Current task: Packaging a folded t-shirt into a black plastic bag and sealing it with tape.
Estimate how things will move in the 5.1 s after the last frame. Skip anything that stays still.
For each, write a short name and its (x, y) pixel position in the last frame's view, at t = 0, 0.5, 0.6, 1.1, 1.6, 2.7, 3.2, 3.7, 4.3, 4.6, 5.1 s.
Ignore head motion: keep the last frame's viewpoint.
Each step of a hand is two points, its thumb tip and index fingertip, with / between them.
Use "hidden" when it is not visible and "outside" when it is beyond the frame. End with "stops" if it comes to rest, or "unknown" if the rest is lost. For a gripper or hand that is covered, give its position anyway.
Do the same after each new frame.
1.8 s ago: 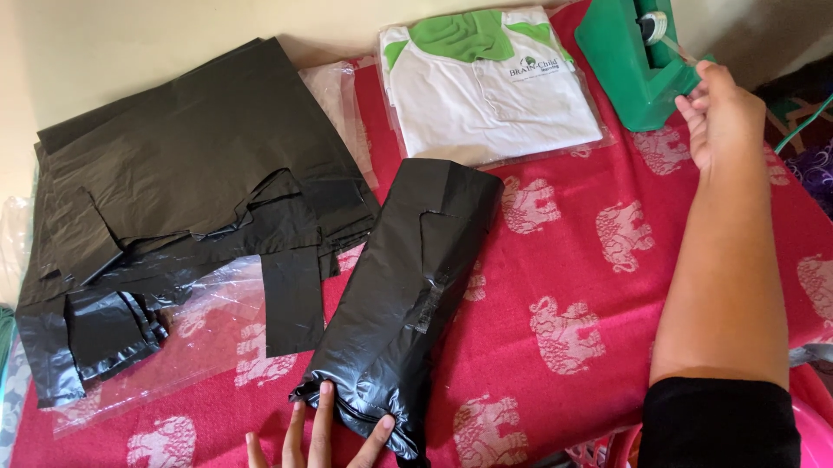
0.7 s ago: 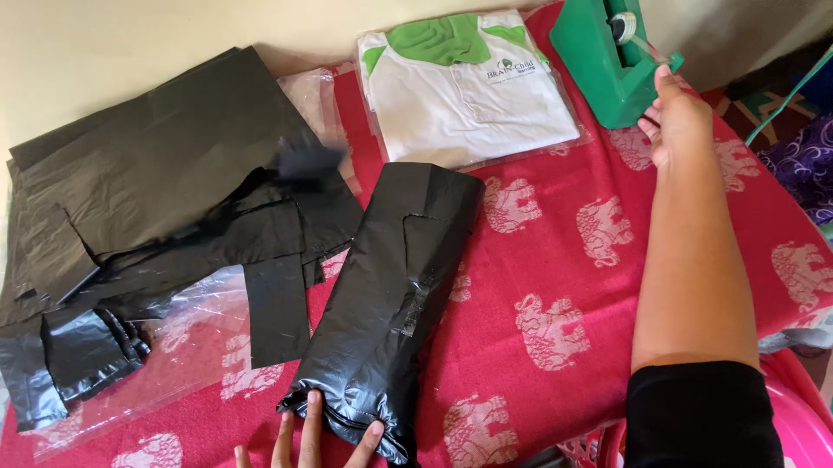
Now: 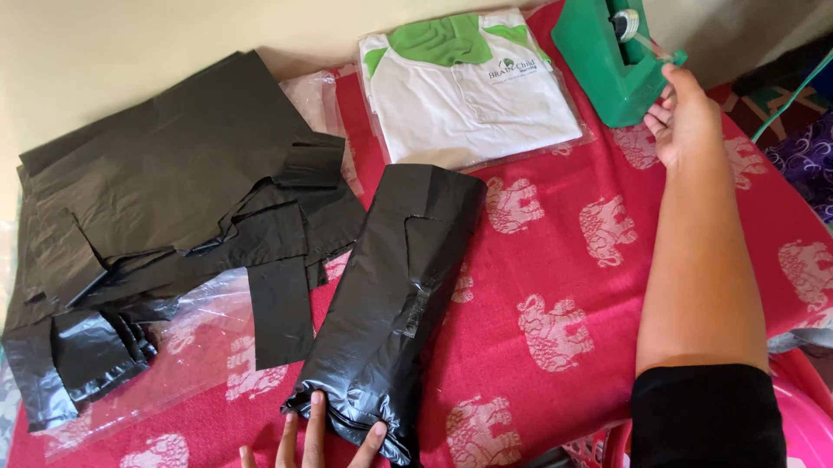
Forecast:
strip of clear tape: hidden hidden hidden hidden (669, 69) (668, 79) (658, 90) (660, 84) (670, 78) (668, 74) (667, 71)
left hand: (388, 438)/(377, 415) (380, 433)/(379, 413) (379, 432)/(378, 413) (383, 438)/(377, 409) (380, 438)/(377, 409) (392, 444)/(378, 406) (378, 438)/(378, 406) (387, 439)/(380, 407) (378, 435)/(379, 407) (369, 431)/(378, 405) (379, 437)/(379, 405)
right hand: (674, 65)/(661, 84) (678, 47)/(663, 89) (668, 56)/(657, 77) (680, 71)/(666, 76) (674, 76)/(664, 86) (672, 94)/(661, 103) (647, 113)/(652, 116) (662, 95)/(647, 117) (669, 93)/(685, 65) (671, 94)/(683, 57) (676, 90)/(668, 72)

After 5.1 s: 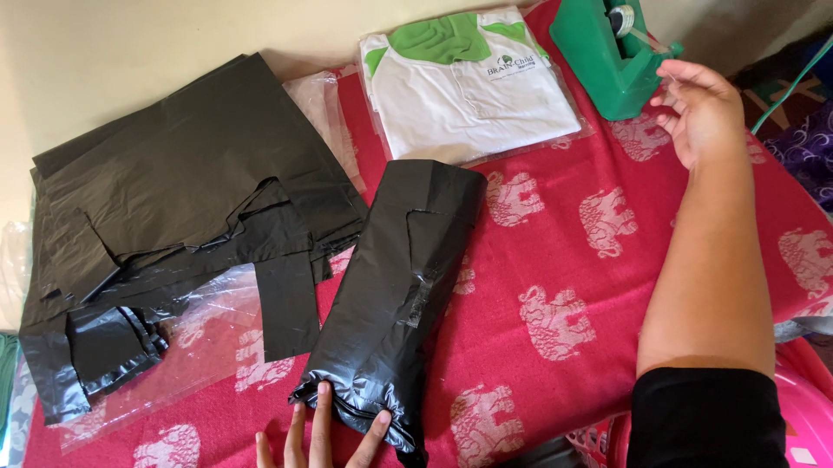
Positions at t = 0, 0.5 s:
right hand: (675, 83)/(667, 65) (691, 71)/(688, 60)

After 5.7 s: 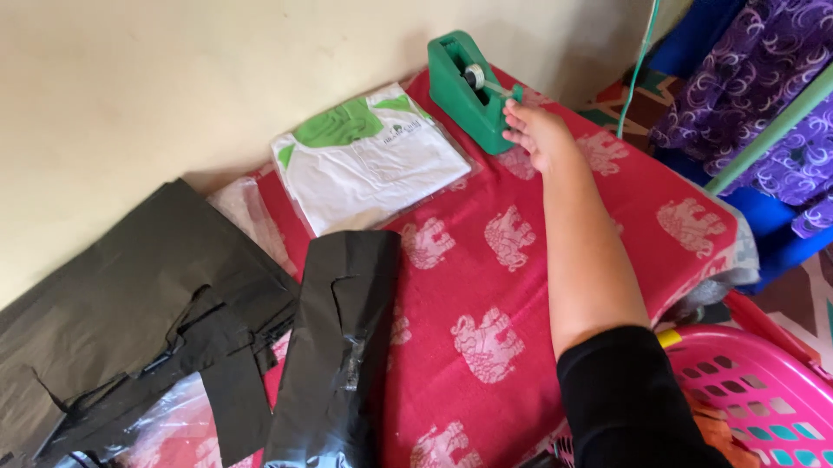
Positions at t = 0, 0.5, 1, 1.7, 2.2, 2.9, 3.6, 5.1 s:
strip of clear tape: (512, 100) (518, 98) (512, 101) (512, 104) (509, 116) (442, 129) (300, 435) (269, 467)
right hand: (507, 99)/(507, 108) (524, 98)/(514, 106) (515, 98)/(506, 114) (512, 103)/(507, 119) (506, 118)/(503, 132) (471, 132)/(448, 140) (354, 436)/(297, 409) (272, 428)/(270, 429)

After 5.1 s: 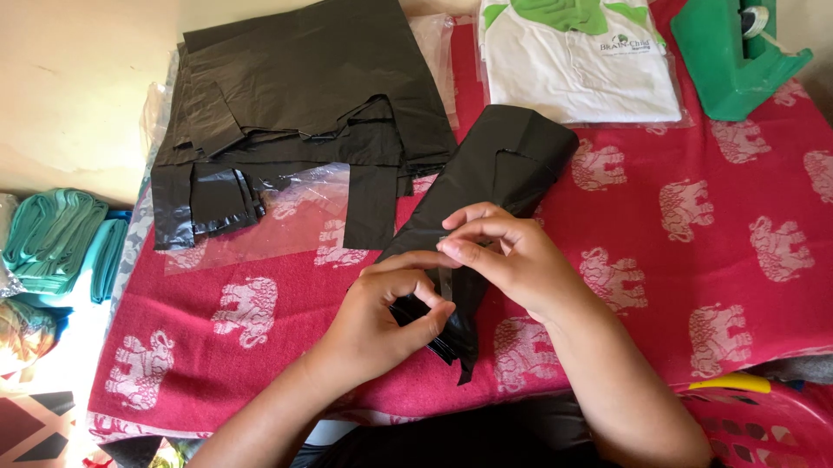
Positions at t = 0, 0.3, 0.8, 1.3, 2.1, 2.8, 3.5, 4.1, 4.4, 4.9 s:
black plastic-wrapped package: (462, 214) (462, 214) (467, 219) (464, 215) (470, 204) (465, 193) stops
strip of clear tape: (444, 273) (446, 253) (431, 288) (418, 318) (477, 257) (493, 254) (422, 287) hidden hidden hidden
left hand: (451, 313)/(439, 314) (409, 293)/(434, 289) (358, 330)/(382, 286) (359, 320)/(373, 297) (386, 285)/(375, 269) (391, 277)/(378, 273) (394, 280)/(387, 266) stops
right hand: (451, 247)/(445, 248) (461, 238)/(461, 233) (437, 368)/(423, 270) (441, 354)/(415, 330) (464, 320)/(489, 266) (482, 303)/(498, 259) (449, 298)/(437, 295) (423, 310)/(417, 306) (421, 306)/(417, 302) (427, 303)/(422, 300)

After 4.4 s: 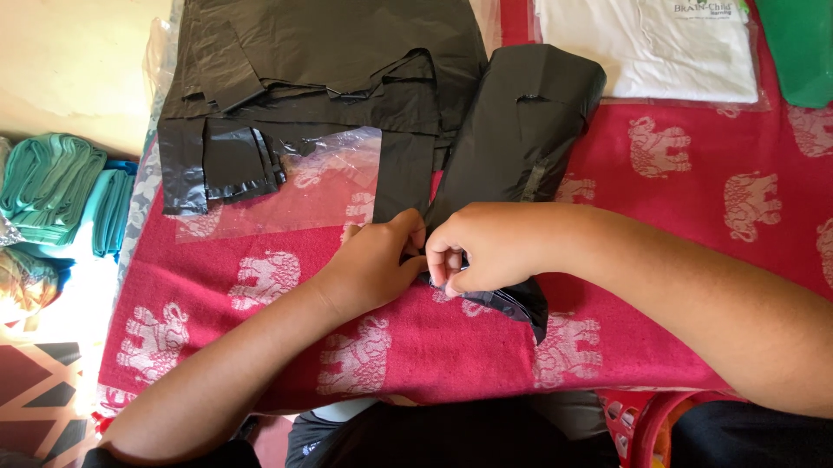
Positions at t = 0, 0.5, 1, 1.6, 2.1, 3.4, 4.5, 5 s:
left hand: (421, 264)/(416, 244) (421, 264)/(415, 245) (422, 262)/(414, 245) (423, 264)/(414, 245) (424, 263)/(414, 246) (425, 263)/(414, 245) (415, 278)/(420, 262) (420, 268)/(423, 259)
right hand: (454, 294)/(448, 288) (460, 291)/(454, 286) (463, 287)/(456, 286) (464, 284)/(455, 281) (469, 281)/(456, 277) (464, 278)/(456, 265) stops

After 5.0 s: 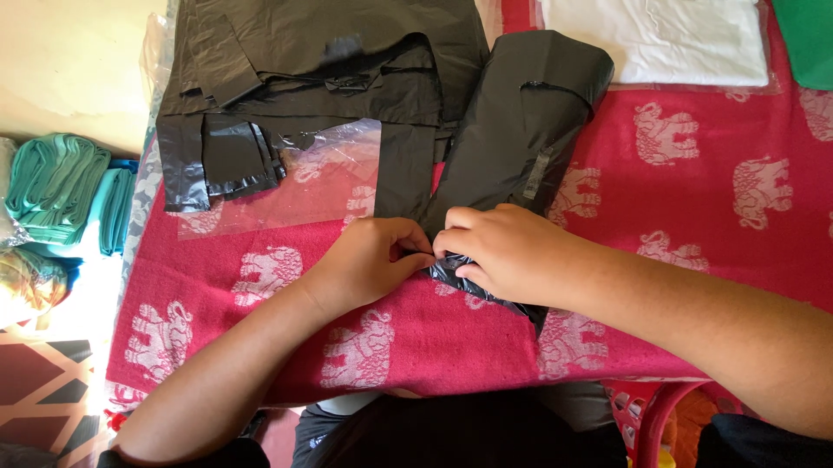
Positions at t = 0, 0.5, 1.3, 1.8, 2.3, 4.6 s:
black plastic-wrapped package: (512, 170) (514, 171) (517, 173) (519, 172) (524, 174) (482, 178)
left hand: (423, 265)/(425, 255) (425, 265)/(420, 248) (421, 265)/(416, 246) (432, 277)/(432, 242) (474, 317)/(495, 289) unknown
right hand: (465, 276)/(455, 255) (467, 278)/(438, 226) (449, 248)/(438, 226) (522, 311)/(512, 277) (526, 304)/(533, 297) (565, 111)/(589, 81)

